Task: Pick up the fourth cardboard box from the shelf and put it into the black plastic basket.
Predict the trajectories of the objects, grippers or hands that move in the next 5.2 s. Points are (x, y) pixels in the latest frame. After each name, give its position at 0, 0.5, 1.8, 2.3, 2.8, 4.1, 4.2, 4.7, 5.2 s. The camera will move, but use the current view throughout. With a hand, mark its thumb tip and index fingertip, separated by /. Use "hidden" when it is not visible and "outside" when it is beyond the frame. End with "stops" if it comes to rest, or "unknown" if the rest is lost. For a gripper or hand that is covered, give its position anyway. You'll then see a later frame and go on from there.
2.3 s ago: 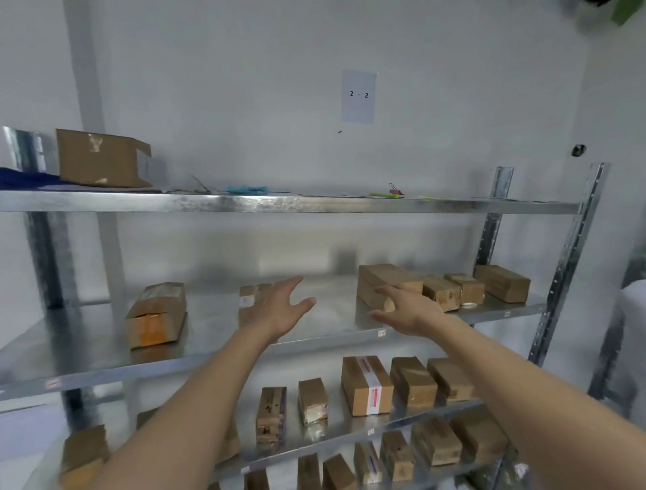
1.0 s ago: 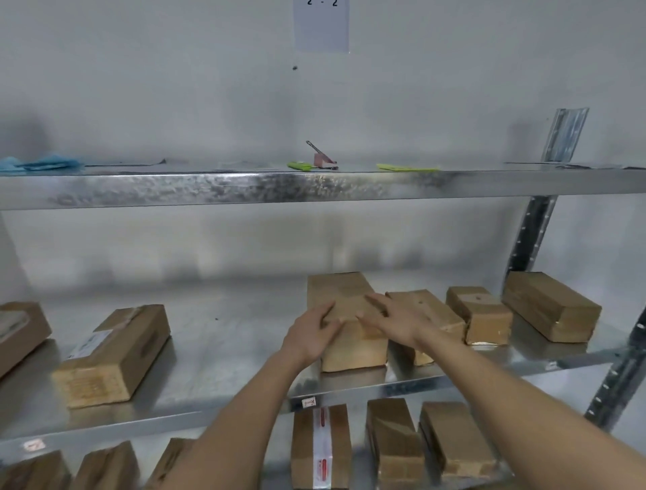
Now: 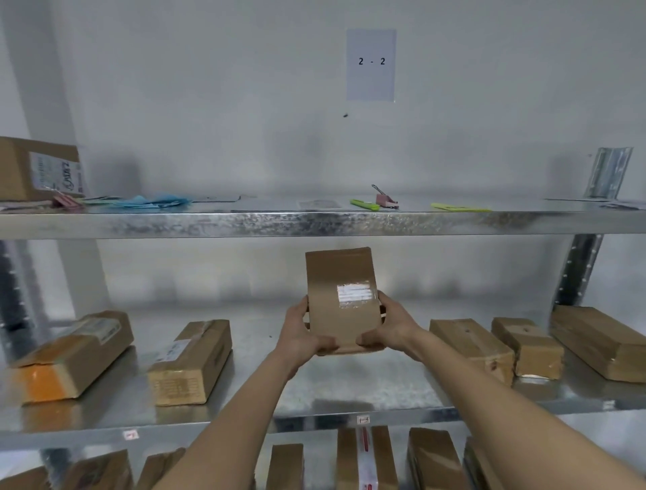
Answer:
large cardboard box with white label: (343, 300) (334, 316) (322, 338) (322, 349) (315, 349) stops
taped cardboard box with green note: (472, 350) (472, 350) (472, 350) (472, 350) (472, 350) (475, 347) (475, 344) (452, 416) outside
left hand: (340, 345)/(321, 303) (314, 308)/(304, 301) (301, 321)/(287, 323) (305, 338)/(291, 325) (383, 297)/(368, 280) (477, 363)/(457, 318) (471, 369)/(451, 320) (441, 441)/(412, 381) outside
right hand: (359, 344)/(363, 303) (336, 312)/(359, 297) (333, 323)/(352, 316) (330, 340)/(346, 328) (428, 307)/(431, 300) (497, 355)/(495, 333) (496, 363)/(501, 322) (471, 427)/(484, 384) outside

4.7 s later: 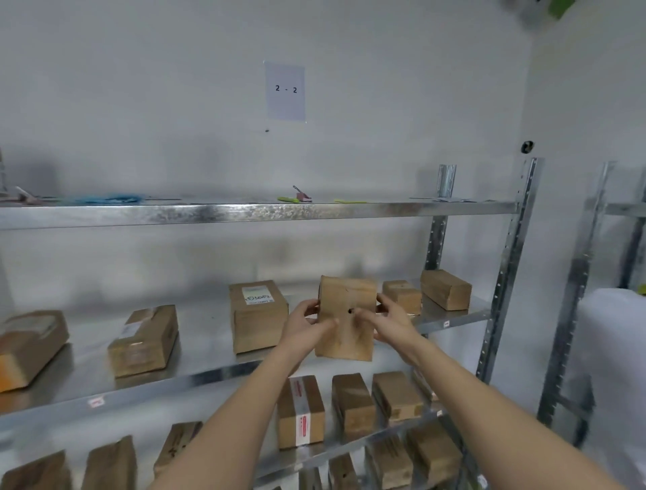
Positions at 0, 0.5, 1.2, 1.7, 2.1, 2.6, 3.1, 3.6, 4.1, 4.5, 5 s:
taped cardboard box with green note: (346, 317) (312, 371) hidden hidden hidden hidden outside outside outside outside outside
left hand: (339, 323)/(323, 300) (291, 368)/(273, 359) unknown
right hand: (352, 310)/(361, 296) (335, 359)/(355, 347) unknown

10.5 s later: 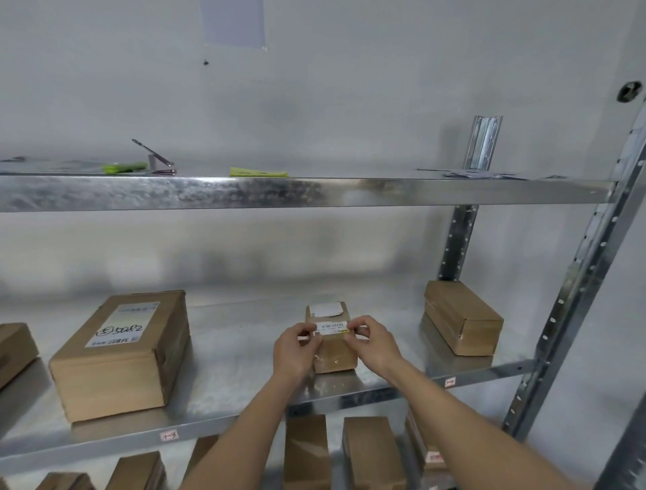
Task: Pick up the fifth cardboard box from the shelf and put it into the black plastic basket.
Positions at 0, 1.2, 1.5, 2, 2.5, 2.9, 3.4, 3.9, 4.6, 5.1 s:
long cardboard box with green note: (462, 316) (462, 317) (462, 316) (461, 312) (449, 348) (441, 410) outside hidden hidden hidden
left hand: (318, 334)/(315, 325) (483, 309)/(461, 299) (481, 311)/(463, 301) (474, 328)/(448, 302) (443, 418)/(421, 359) (445, 475)/(400, 406) unknown
right hand: (346, 334)/(347, 327) (490, 313)/(485, 305) (490, 311)/(487, 306) (489, 329)/(494, 309) (472, 434)/(488, 353) outside/(495, 403) unknown

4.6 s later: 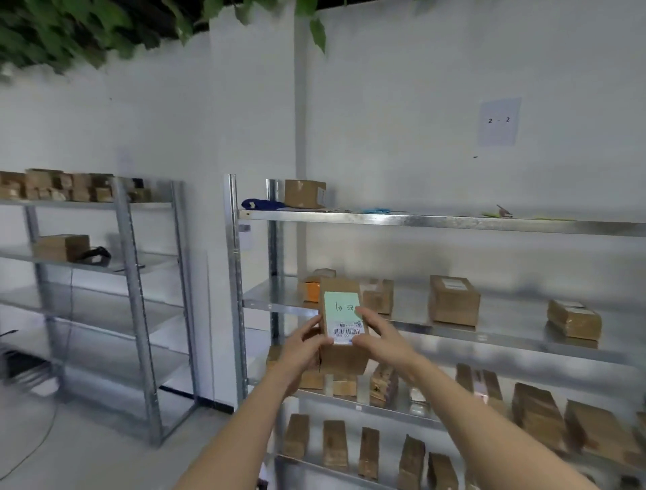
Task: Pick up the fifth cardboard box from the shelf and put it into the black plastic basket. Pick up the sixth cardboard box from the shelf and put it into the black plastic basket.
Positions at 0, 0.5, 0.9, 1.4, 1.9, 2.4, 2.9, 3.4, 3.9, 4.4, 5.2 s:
long cardboard box with green note: (342, 325) (185, 348) (171, 347) (200, 371) (212, 425) outside outside stops
left hand: (332, 341)/(328, 318) (166, 348)/(175, 343) (147, 348)/(152, 346) (176, 370)/(178, 367) (186, 413)/(190, 410) (173, 486)/(176, 483) outside (178, 489)/(180, 487) (209, 414)/(214, 406) (231, 342)/(236, 337) (254, 344)/(257, 336)
right hand: (355, 338)/(356, 311) (163, 357)/(198, 332) (153, 353)/(178, 335) (186, 376)/(204, 362) (197, 425)/(216, 417) outside/(207, 484) outside outside/(217, 488) (227, 418)/(238, 410) (252, 351)/(266, 343) (277, 348)/(284, 345)

